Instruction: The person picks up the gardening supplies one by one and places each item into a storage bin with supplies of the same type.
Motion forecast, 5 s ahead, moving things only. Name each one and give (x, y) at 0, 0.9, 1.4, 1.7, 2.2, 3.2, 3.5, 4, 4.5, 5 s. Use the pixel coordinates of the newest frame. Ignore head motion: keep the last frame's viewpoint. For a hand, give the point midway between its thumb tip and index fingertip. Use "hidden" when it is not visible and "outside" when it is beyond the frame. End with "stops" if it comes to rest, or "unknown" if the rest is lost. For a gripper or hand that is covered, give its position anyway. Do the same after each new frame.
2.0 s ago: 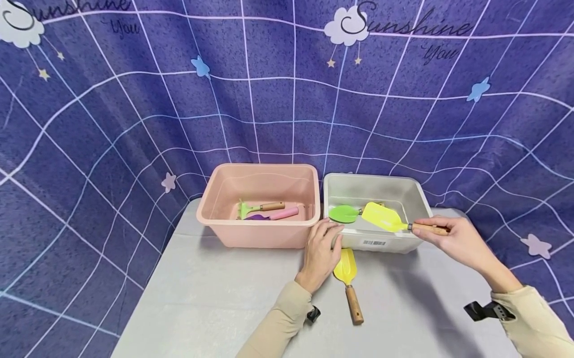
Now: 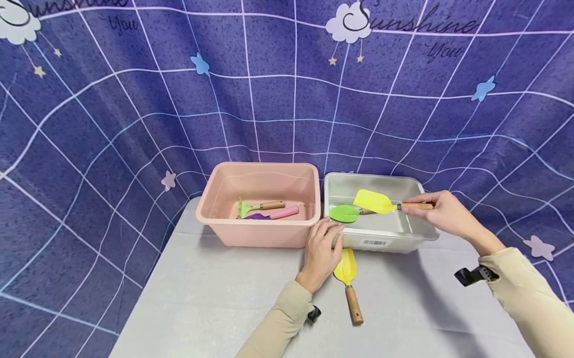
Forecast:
yellow shovel with wooden handle: (387, 206) (373, 200) (370, 201) (370, 199) (369, 195) (367, 197) (367, 198) (366, 205) (349, 224) (349, 224)
right hand: (397, 207) (382, 200) (379, 201) (377, 199) (377, 195) (373, 196) (374, 197) (372, 199) (372, 198) (368, 193)

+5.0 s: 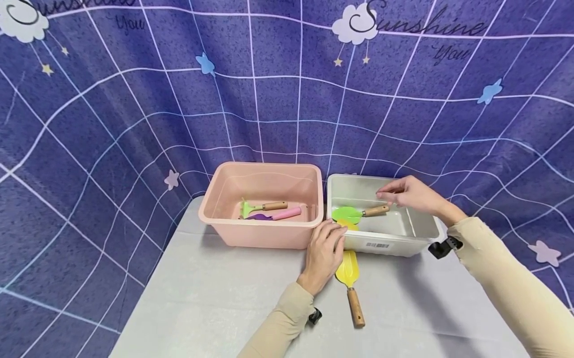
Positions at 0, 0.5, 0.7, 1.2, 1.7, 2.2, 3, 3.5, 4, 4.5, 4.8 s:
right hand: (372, 196) (368, 204) (368, 207) (366, 213) (366, 216) (364, 220) (373, 223) (376, 227) (377, 233) (375, 238) (375, 241)

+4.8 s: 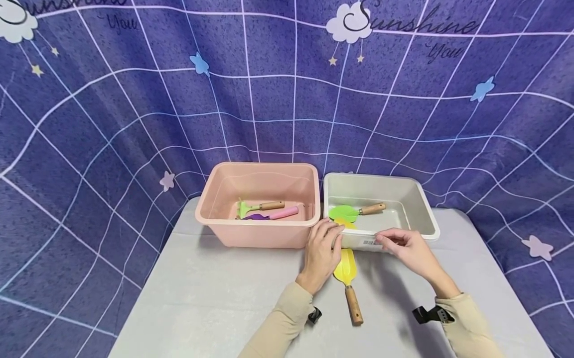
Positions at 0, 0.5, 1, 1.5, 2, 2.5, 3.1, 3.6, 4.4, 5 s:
right hand: (371, 239) (361, 251) (356, 262) (352, 272) (347, 277) (345, 284) (343, 289) (344, 292) (352, 286) (353, 280)

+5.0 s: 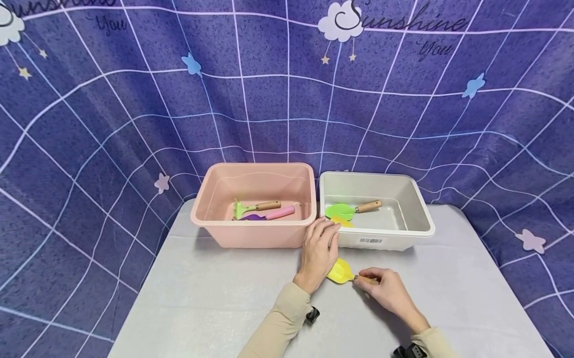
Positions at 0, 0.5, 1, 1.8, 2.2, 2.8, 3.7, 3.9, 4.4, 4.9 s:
yellow shovel with wooden handle: (352, 277) (353, 276) (355, 275) (362, 273) (365, 273) (370, 274) (374, 274) (374, 274) (377, 272) (379, 270)
right hand: (350, 278) (352, 274) (355, 274) (364, 273) (366, 273) (372, 273) (377, 274) (377, 273) (379, 272) (382, 271)

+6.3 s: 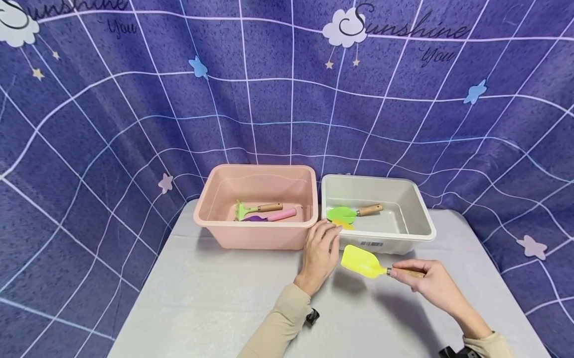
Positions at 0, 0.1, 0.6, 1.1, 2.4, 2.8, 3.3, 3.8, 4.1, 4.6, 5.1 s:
yellow shovel with wooden handle: (381, 270) (382, 270) (384, 267) (385, 262) (383, 253) (383, 248) (386, 239) (387, 233) (386, 229) (385, 224) (386, 219)
right hand: (386, 269) (386, 269) (389, 266) (391, 263) (389, 253) (389, 248) (392, 241) (395, 232) (394, 228) (393, 223) (394, 219)

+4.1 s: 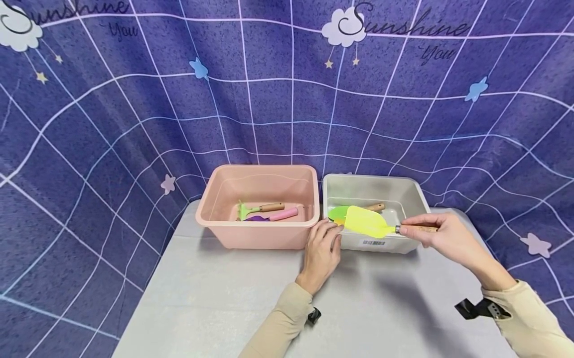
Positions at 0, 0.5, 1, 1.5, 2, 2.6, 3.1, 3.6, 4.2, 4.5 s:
yellow shovel with wooden handle: (387, 228) (386, 223) (387, 218) (385, 214) (383, 211) (378, 208) (377, 205) stops
right hand: (395, 227) (394, 222) (395, 218) (393, 214) (390, 210) (385, 207) (384, 203) (386, 202) stops

